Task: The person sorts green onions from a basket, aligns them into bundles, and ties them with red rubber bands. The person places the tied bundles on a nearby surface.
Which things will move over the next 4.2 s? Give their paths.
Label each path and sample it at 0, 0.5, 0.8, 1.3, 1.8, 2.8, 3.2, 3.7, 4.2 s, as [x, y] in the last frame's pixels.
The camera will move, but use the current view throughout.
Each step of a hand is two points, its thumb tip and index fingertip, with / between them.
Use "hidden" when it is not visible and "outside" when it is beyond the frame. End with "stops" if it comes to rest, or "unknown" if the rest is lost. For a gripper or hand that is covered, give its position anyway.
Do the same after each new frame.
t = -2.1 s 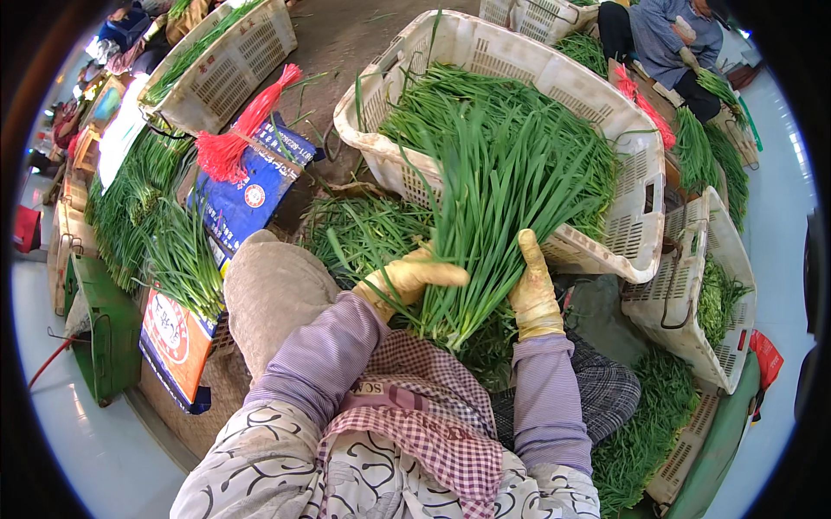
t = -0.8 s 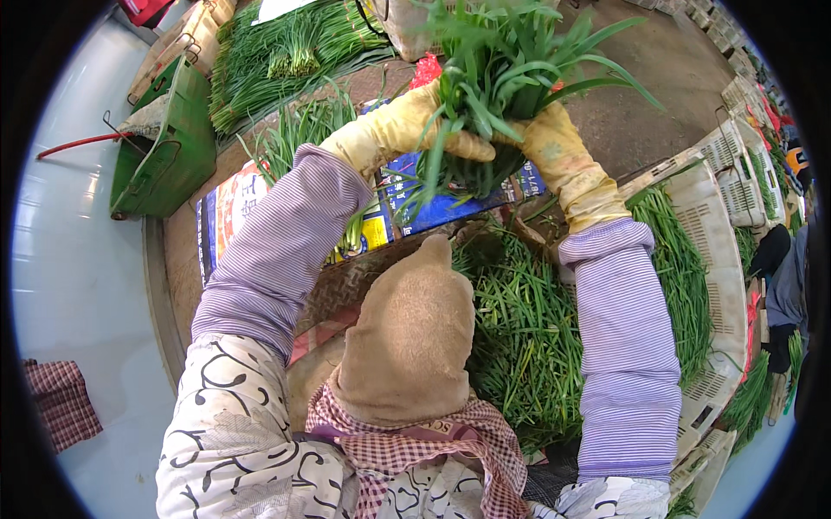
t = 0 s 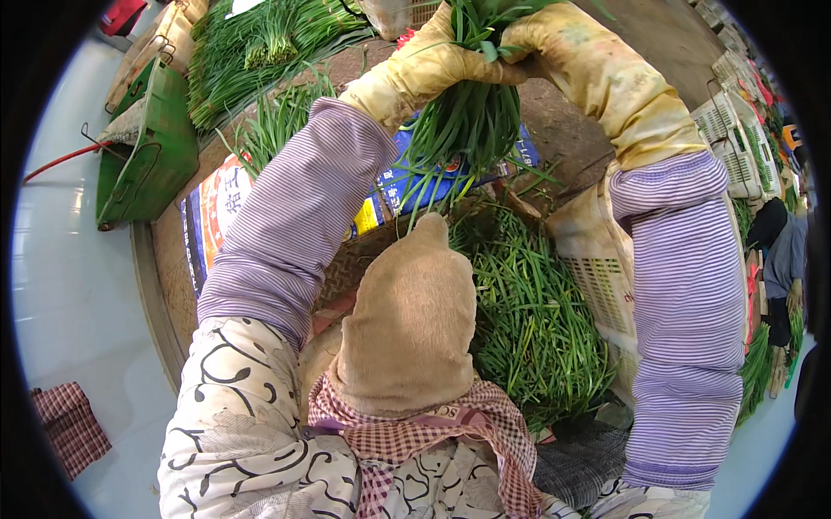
bunch of green onions: [474, 84] [577, 112] [688, 203] [737, 289] [730, 278] [719, 279] [709, 226] [677, 195] [649, 191]
left hand: [521, 78]/[528, 19] [640, 74]/[641, 30] unknown
right hand: [466, 31]/[468, 13] [641, 58]/[643, 54] [772, 175]/[775, 153] [664, 377]/[657, 357] [692, 466]/[692, 450] [586, 383]/[582, 375] [598, 376]/[583, 348] [556, 358]/[565, 344] [599, 362]/[588, 344]

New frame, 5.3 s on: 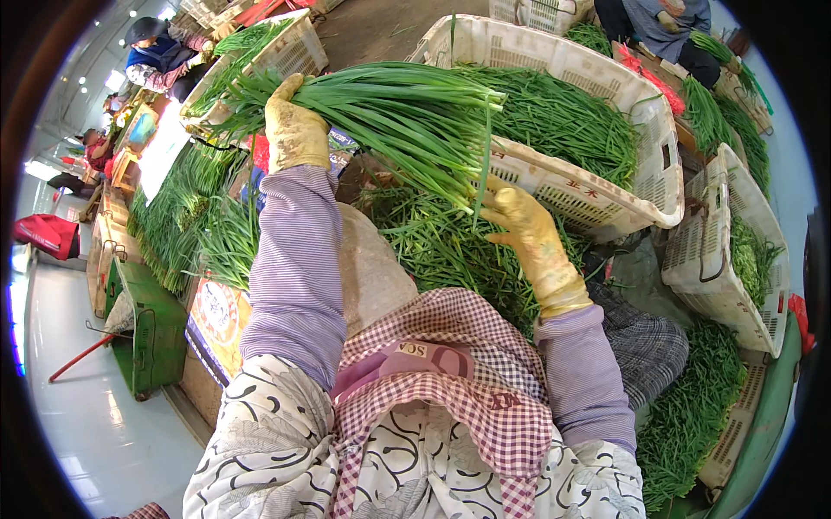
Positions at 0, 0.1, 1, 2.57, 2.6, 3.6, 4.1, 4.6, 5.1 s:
bunch of green onions: [383, 110] [387, 108] [353, 166] [322, 227] [322, 227] [311, 257] [314, 258] [310, 270] [312, 284]
left hand: [295, 78]/[300, 76] [297, 80]/[300, 79] [268, 132]/[276, 129] [248, 208]/[240, 144] [248, 209]/[241, 144] [209, 262]/[195, 192] [213, 260]/[203, 185] [208, 287]/[186, 212] [209, 299]/[170, 231]
right hand: [499, 198]/[486, 193] [472, 190]/[466, 186] [490, 210]/[487, 206] [403, 214]/[394, 182] [403, 216]/[392, 186] [530, 242]/[536, 231] [410, 267]/[395, 172] [535, 231]/[536, 221] [397, 236]/[396, 241]

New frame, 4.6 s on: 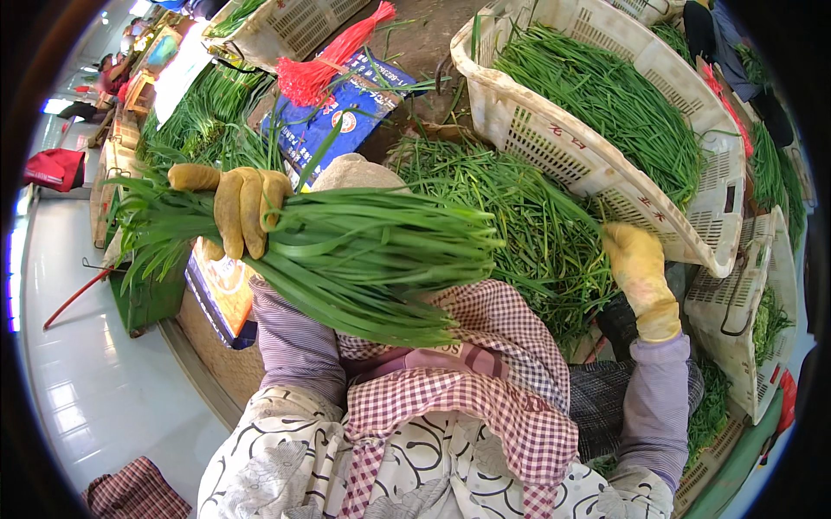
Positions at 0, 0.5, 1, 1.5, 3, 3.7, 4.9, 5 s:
bunch of green onions: [344, 253] [346, 272] [342, 274] [343, 258] [350, 232] [348, 209] [355, 178] [352, 177]
left hand: [209, 262]/[178, 170] [209, 277]/[154, 202] [208, 276]/[156, 206] [209, 271]/[182, 174] [229, 220]/[216, 140] [233, 180]/[238, 127] [251, 144]/[266, 135] [252, 146]/[266, 133]
right hand: [598, 241]/[599, 228] [447, 209]/[441, 210] [529, 207]/[525, 191] [509, 204]/[508, 195] [560, 248]/[561, 244] [485, 224]/[475, 194] [577, 206]/[575, 198] [582, 225]/[581, 218]

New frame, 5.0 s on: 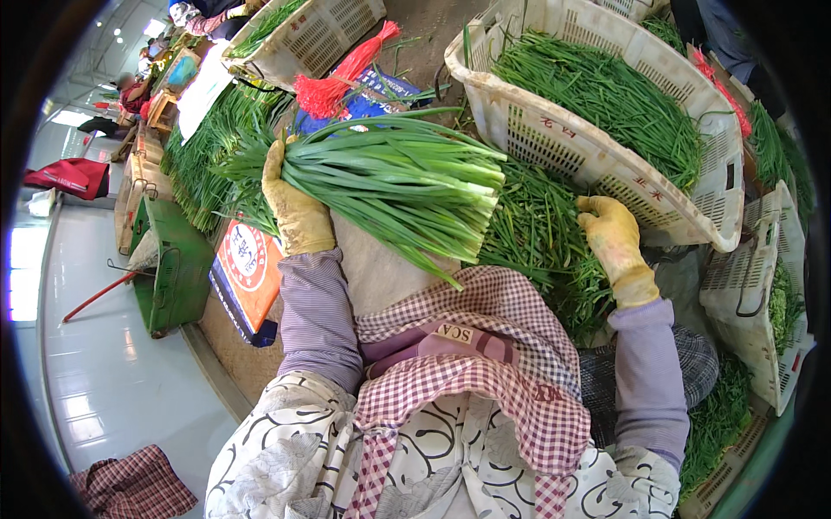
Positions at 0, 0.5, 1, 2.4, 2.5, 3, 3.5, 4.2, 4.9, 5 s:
bunch of green onions: [364, 175] [362, 177] [371, 178] [353, 167] [351, 167] [352, 167] [352, 167] [354, 160] stops
left hand: [275, 147]/[287, 137] [271, 153]/[273, 125] [275, 150]/[274, 122] [273, 169]/[285, 156] [276, 174]/[285, 160] [275, 175]/[292, 162] [280, 173]/[283, 160] [278, 176]/[280, 162] [275, 171]/[289, 160] [274, 171]/[288, 159]
right hand: [580, 209]/[580, 204] [482, 213]/[472, 204] [495, 210]/[485, 200] [599, 220]/[605, 221] [605, 239]/[608, 234] [491, 188]/[482, 179] [518, 207]/[510, 210] [450, 272]/[438, 263] [454, 197]/[441, 166] [459, 193]/[449, 171]

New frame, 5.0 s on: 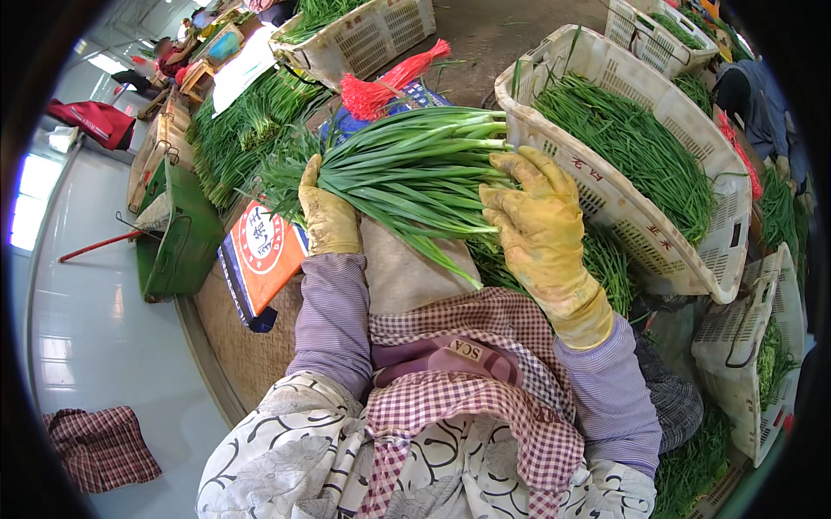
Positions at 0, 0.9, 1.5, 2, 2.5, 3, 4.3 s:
bunch of green onions: [396, 169] [394, 168] [400, 179] [398, 187] [414, 178] [410, 185] [560, 204]
left hand: [312, 159]/[328, 151] [311, 152]/[326, 144] [308, 149]/[317, 137] [298, 131]/[318, 70] [344, 100]/[362, 66] [318, 116]/[338, 100] [627, 142]/[621, 153]
right hand: [497, 214]/[492, 191] [475, 209]/[486, 199] [594, 257]/[596, 247] [570, 261]/[572, 211] [549, 252]/[543, 227] [500, 250]/[504, 211] [600, 195]/[558, 180]

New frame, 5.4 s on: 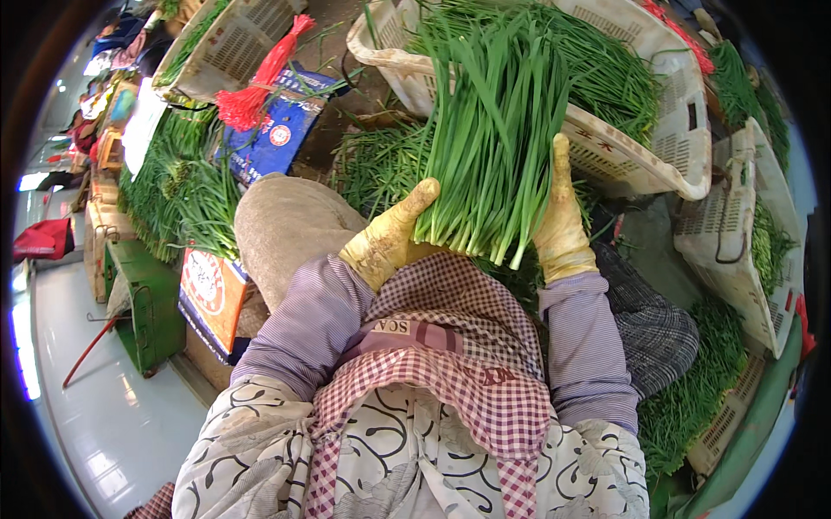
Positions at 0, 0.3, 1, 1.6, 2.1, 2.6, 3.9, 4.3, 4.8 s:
bunch of green onions: [493, 136] [499, 136] [482, 128] [485, 132] [482, 131] [483, 128] [435, 137] [371, 145] [259, 161]
left hand: [426, 176]/[478, 179] [478, 214]/[488, 188] [471, 233]/[483, 220] [473, 233]/[488, 223] [456, 225]/[466, 238] [465, 236]/[474, 241] [419, 284]/[440, 239] [349, 293]/[365, 251] [266, 291]/[265, 250]
right hand: [565, 145]/[530, 131] [544, 154]/[513, 144] [550, 170]/[520, 149] [510, 189]/[494, 179] [568, 200]/[567, 192] [494, 198]/[482, 197] [471, 290]/[502, 253] [398, 431]/[366, 405] [413, 149]/[411, 130]

